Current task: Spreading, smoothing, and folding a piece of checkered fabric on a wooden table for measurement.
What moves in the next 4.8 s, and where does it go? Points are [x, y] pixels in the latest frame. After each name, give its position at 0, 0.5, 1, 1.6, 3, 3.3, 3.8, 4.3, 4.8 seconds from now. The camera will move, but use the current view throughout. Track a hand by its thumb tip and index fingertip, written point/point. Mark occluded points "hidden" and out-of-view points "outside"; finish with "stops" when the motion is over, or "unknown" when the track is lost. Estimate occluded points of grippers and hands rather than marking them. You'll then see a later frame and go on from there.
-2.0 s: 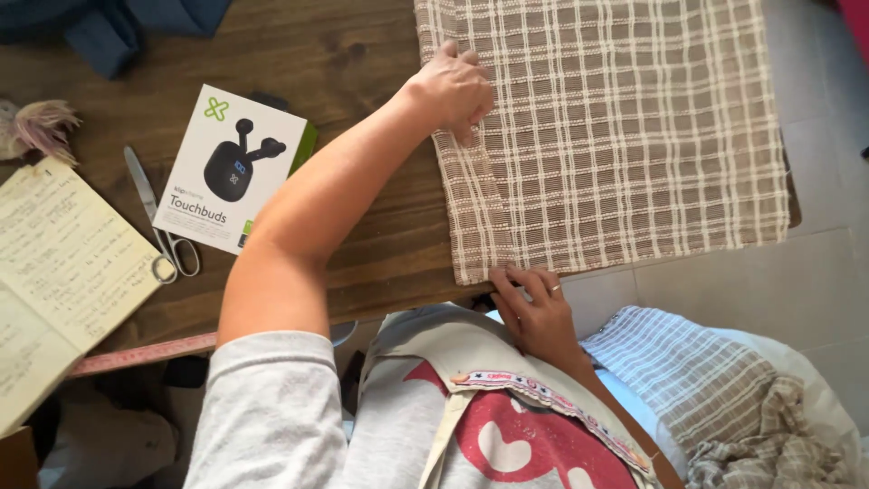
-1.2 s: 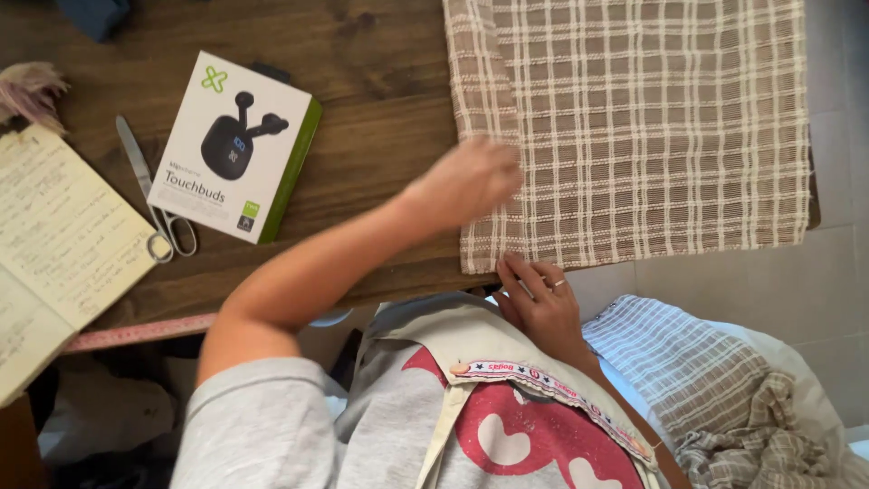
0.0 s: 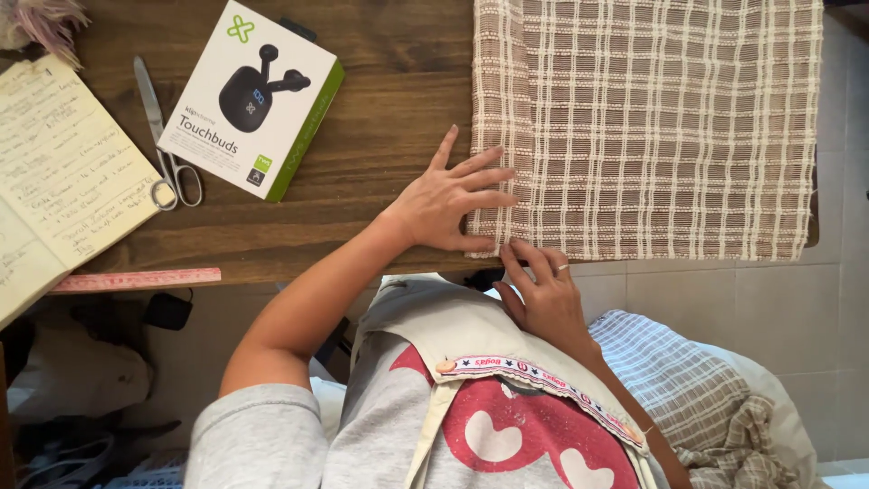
brown and white checkered fabric: [645, 95] [651, 106] [649, 107] [647, 106] [644, 114] [645, 116] [644, 114] [645, 101] [643, 90]
left hand: [497, 250]/[518, 207] [487, 253]/[495, 248] [500, 167]/[475, 136] [510, 215]/[509, 192] [503, 256]/[506, 246] [502, 256]/[507, 247] [503, 255]/[505, 249] [506, 253]/[497, 249] [506, 141]/[510, 128]
right hand: [498, 278]/[504, 248] [511, 256]/[509, 246] [510, 258]/[503, 250] [506, 256]/[505, 250] [520, 256]/[517, 251] [520, 255]/[516, 251] [519, 254]/[517, 252] [511, 253]/[513, 249] [497, 255]/[497, 243]

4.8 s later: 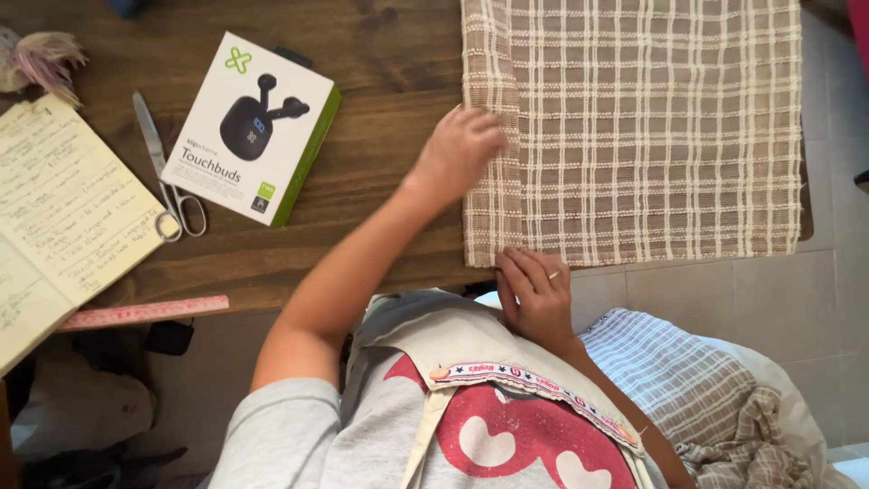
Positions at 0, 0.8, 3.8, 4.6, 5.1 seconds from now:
brown and white checkered fabric: [631, 102] [633, 96] [625, 103] [647, 134] [704, 125]
left hand: [501, 155]/[504, 142] [518, 137]/[519, 114] [490, 230]/[478, 236] [513, 240]/[492, 219] [563, 232]/[555, 181]

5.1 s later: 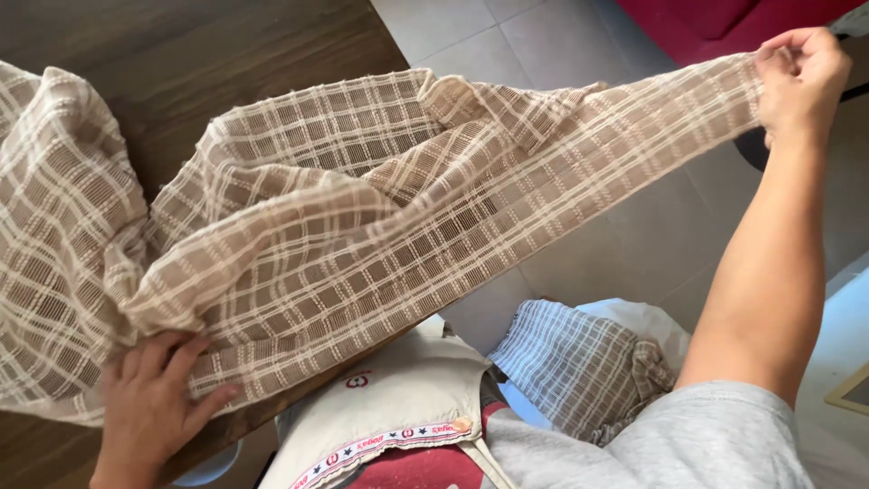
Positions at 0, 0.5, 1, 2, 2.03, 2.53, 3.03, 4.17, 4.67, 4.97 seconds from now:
brown and white checkered fabric: [319, 231] [318, 244] [276, 246] [227, 276] [228, 278] [204, 292] [190, 316] [43, 402] [151, 341] [152, 335]
left hand: [238, 389]/[207, 343] [177, 384]/[172, 371] [215, 371]/[190, 365] [210, 381]/[185, 391] [211, 381]/[185, 391] [38, 394]/outside outside/[14, 468] outside outside outside
right hand: [760, 55]/[765, 51] [768, 83]/[781, 86] [663, 151]/[671, 139] [475, 260]/[475, 237] [460, 273]/[458, 245] [408, 351]/[382, 285] [418, 281]/[395, 254] [405, 252]/[390, 218] [421, 238]/[392, 209] [428, 240]/[406, 208]

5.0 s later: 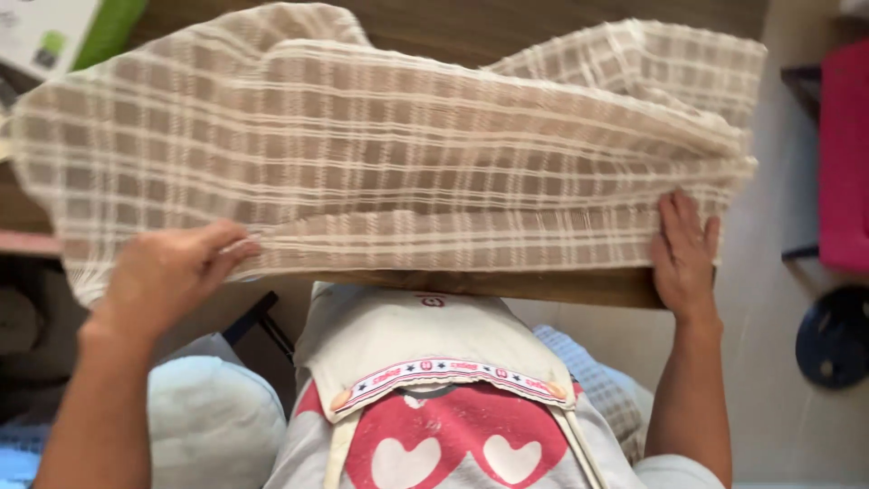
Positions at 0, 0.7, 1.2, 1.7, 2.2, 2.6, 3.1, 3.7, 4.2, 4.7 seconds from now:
brown and white checkered fabric: [401, 149] [437, 152] [411, 163] [412, 170] [381, 177] [356, 191] [316, 194] [289, 197] [232, 208] [231, 212]
left hand: [253, 253]/[243, 243] [274, 236]/[243, 233] [280, 234]/[239, 230] [278, 238]/[257, 223] [262, 257]/[249, 228] [181, 297]/[195, 268] outside [11, 241]/outside outside outside
right hand: [659, 241]/[667, 201] [681, 231]/[700, 188] [600, 220]/[605, 190] [511, 242]/[518, 228] [444, 232]/[435, 221] [331, 268]/[327, 243] [326, 267]/[322, 258] [344, 265]/[344, 249] [259, 276]/[240, 241] [139, 266]/[130, 249]

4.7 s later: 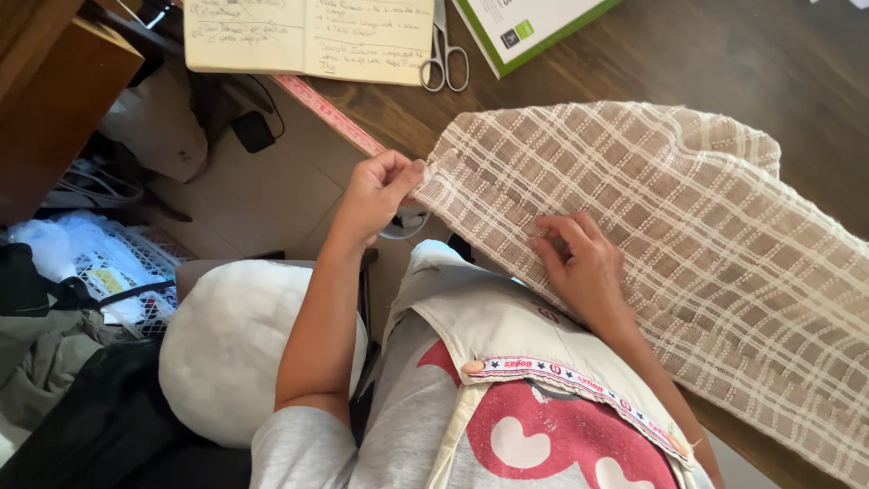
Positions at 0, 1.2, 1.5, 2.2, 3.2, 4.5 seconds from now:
brown and white checkered fabric: [672, 258] [700, 246] [722, 246] [669, 213] [645, 177] [655, 193]
left hand: [421, 163]/[419, 175] [459, 199]/[449, 165] [497, 167]/[495, 140] [483, 118]/[488, 115] [469, 100]/[480, 80] [463, 88]/[467, 90]
right hand: [531, 240]/[537, 225] [528, 245]/[540, 234] [588, 230]/[598, 216] [496, 147]/[517, 130] [469, 104]/[489, 74] [484, 111]/[492, 91]

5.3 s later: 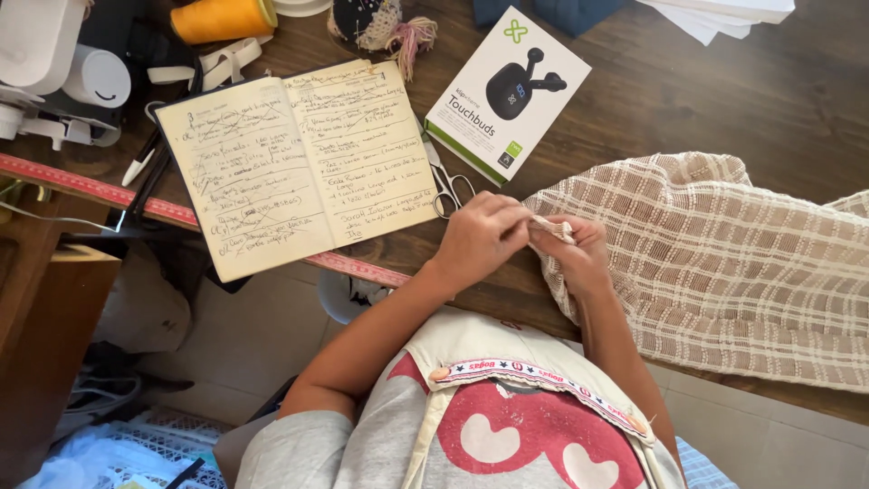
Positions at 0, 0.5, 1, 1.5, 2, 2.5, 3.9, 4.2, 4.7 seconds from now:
brown and white checkered fabric: [733, 272] [736, 270] [732, 271] [737, 274] [743, 277] [726, 271] [673, 262] stops
left hand: [524, 216]/[527, 212] [532, 221]/[534, 215] [525, 207]/[523, 181] [515, 206]/[527, 214] [531, 229]/[518, 206] [460, 226]/[484, 224] [445, 290]/[453, 262] [443, 278]/[441, 274] [439, 285]/[434, 282]
right hand: [527, 230]/[531, 221] [534, 237]/[537, 229] [539, 233]/[546, 225] [552, 227]/[552, 219] [569, 229]/[571, 216] [483, 267]/[481, 252] [473, 276]/[469, 269] [490, 301]/[502, 255] [491, 285]/[496, 260]

